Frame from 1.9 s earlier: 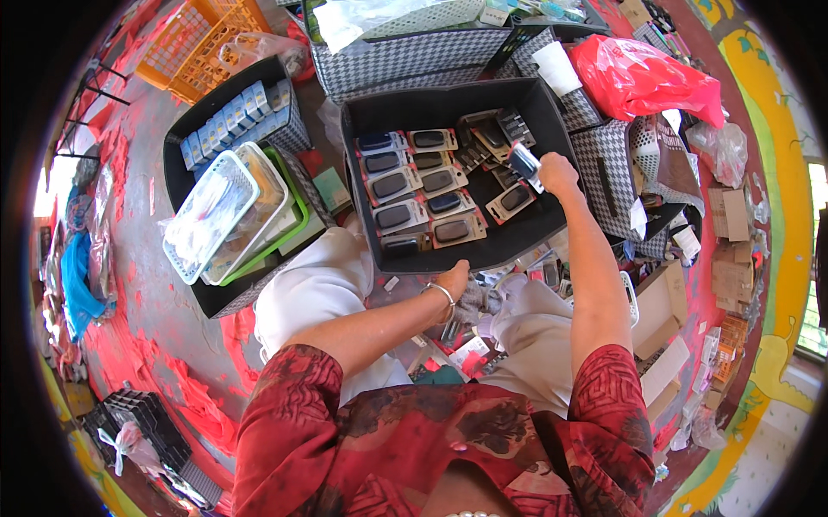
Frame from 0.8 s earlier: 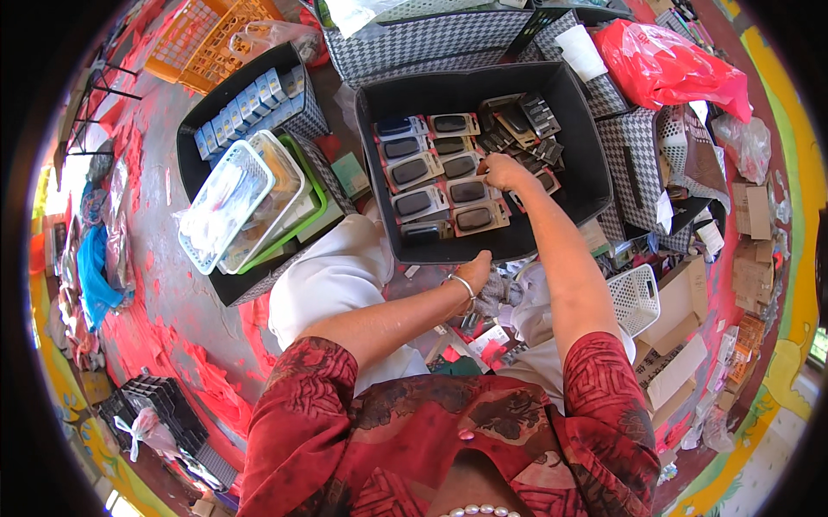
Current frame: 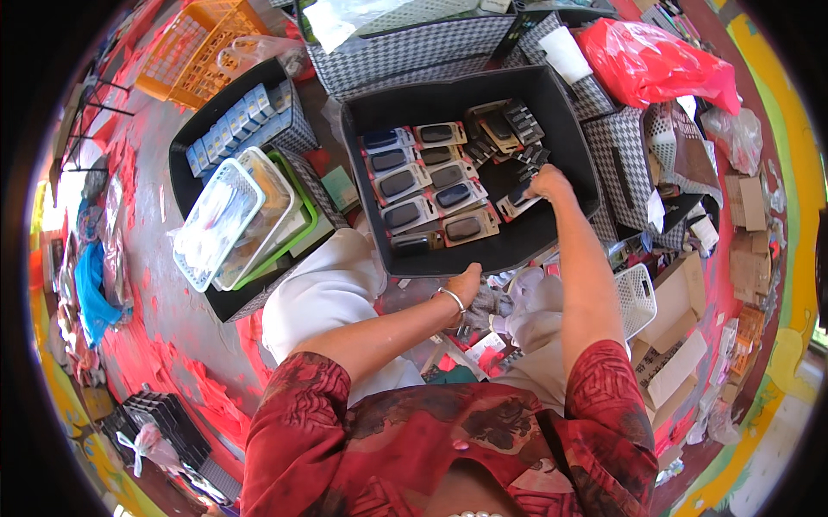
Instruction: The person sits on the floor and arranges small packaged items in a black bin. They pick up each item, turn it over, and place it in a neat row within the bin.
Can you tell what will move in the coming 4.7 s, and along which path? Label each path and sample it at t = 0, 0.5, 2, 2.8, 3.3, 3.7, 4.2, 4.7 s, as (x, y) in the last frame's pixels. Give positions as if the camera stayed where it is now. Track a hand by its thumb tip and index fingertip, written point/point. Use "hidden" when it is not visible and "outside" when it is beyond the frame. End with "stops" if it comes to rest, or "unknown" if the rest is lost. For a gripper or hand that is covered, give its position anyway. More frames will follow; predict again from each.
dark item on white blister card: (517, 199) (537, 173) (413, 195) (417, 195) (462, 173) (450, 171) (447, 167) (437, 165)
black item on red-edged blister card: (532, 159) (517, 148) (419, 219) (403, 141) (431, 142) stops
left hand: (477, 267)/(469, 284) (477, 263)/(474, 282) (482, 261)/(479, 280) (483, 254)/(485, 274) (482, 256)/(481, 275) (481, 258)/(476, 278) (481, 262)/(475, 279) (482, 261)/(471, 283)
right hand: (527, 193)/(541, 181) (556, 155)/(551, 156) (433, 208)/(423, 186) (441, 199)/(435, 184) (490, 179)/(474, 155) (467, 178)/(470, 150) (463, 184)/(480, 169) (439, 155)/(436, 133)

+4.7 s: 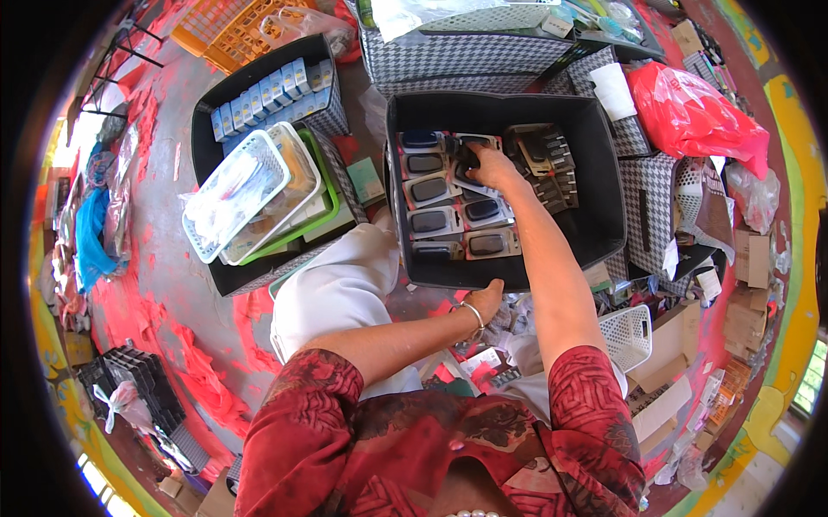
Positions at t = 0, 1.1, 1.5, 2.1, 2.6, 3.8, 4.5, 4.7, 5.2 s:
black item on red-edged blister card: (464, 156) (478, 144) stops
dark item on yellow blister card: hidden hidden hidden hidden hidden (548, 241) (531, 233) stops
dark item on yellow blister card: hidden hidden hidden hidden hidden hidden (546, 191) (546, 187) (557, 176)
right hand: (473, 166)/(474, 144) (499, 136)/(493, 134) (471, 176)/(474, 150) (477, 176)/(472, 167) (538, 178)/(545, 150) (556, 245)/(556, 219) (547, 232)/(542, 223) (549, 225)/(548, 214) (552, 194)/(556, 188)

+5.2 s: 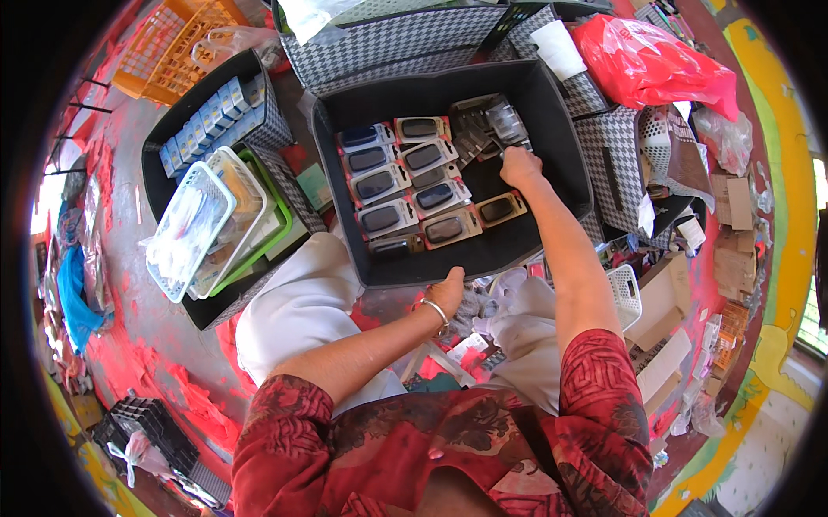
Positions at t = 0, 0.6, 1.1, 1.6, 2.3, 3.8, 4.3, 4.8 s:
dark item on yellow blister card: (512, 147) (487, 180) (506, 167) (481, 179) (489, 186) stops
dark item on pale blister card: hidden hidden hidden hidden (475, 148) (484, 164) stops
dark item on cream blister card: hidden hidden hidden hidden hidden (530, 129) (467, 159) (418, 171)
right hand: (510, 166)/(513, 159) (494, 166)/(491, 165) (500, 179)/(499, 166) (495, 175)/(484, 164) (489, 142)/(493, 140) (539, 141)/(544, 141) (483, 169)/(487, 162) (434, 186)/(432, 181)

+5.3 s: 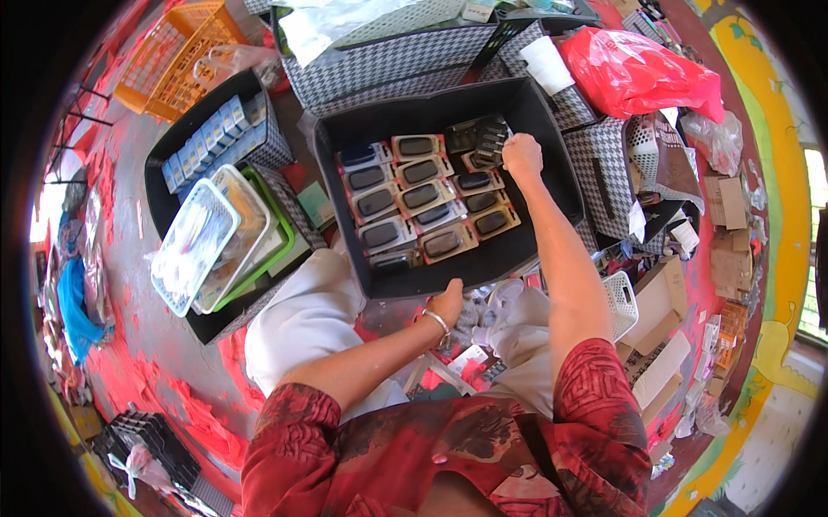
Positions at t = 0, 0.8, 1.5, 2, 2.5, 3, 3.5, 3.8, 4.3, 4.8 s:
gray item on cream blister card: (492, 142) (506, 149) (451, 184) (393, 184) stops
navy item on bluish blister card: hidden hidden (503, 136) (503, 136) (500, 133) (496, 135) (512, 122) (456, 134) (386, 170) (386, 170)
right hand: (500, 144)/(503, 147) (522, 159)/(510, 160) (477, 182)/(466, 175) (439, 149)/(441, 146) (504, 150)/(514, 147) (500, 151)/(513, 147) (523, 138)/(527, 140) (478, 145)/(487, 146) (434, 179)/(435, 178) (476, 141)/(490, 133)

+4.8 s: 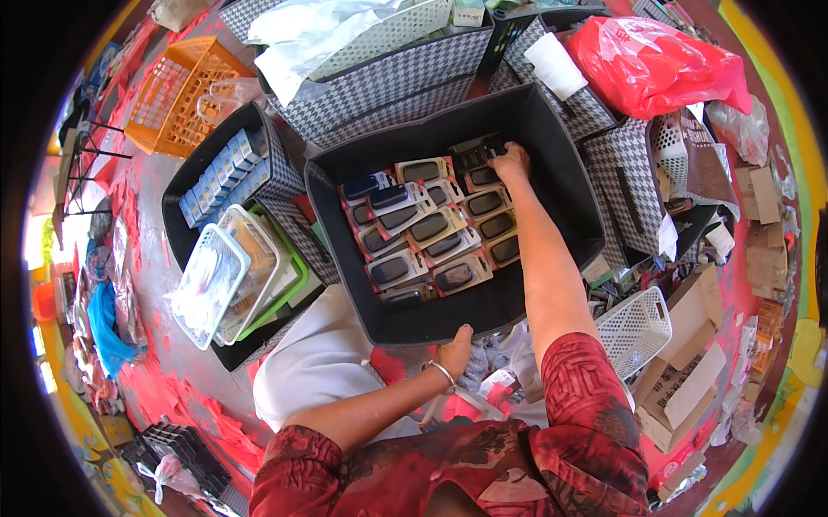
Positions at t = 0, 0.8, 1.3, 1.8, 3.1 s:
black fabric bin: (454, 215) (458, 211) (459, 228) (468, 257) (456, 241)
blister card with black printed back: (479, 153) (676, 331) (671, 396) (601, 367) (598, 361)
left hand: (470, 318)/(461, 341) (446, 267)/(469, 287) (458, 300)/(468, 324) (435, 343)/(456, 355) (434, 328)/(439, 338)
right hand: (491, 156)/(505, 146) (696, 334)/(694, 334) (680, 398)/(681, 394) (623, 357)/(622, 356) (625, 351)/(622, 350)

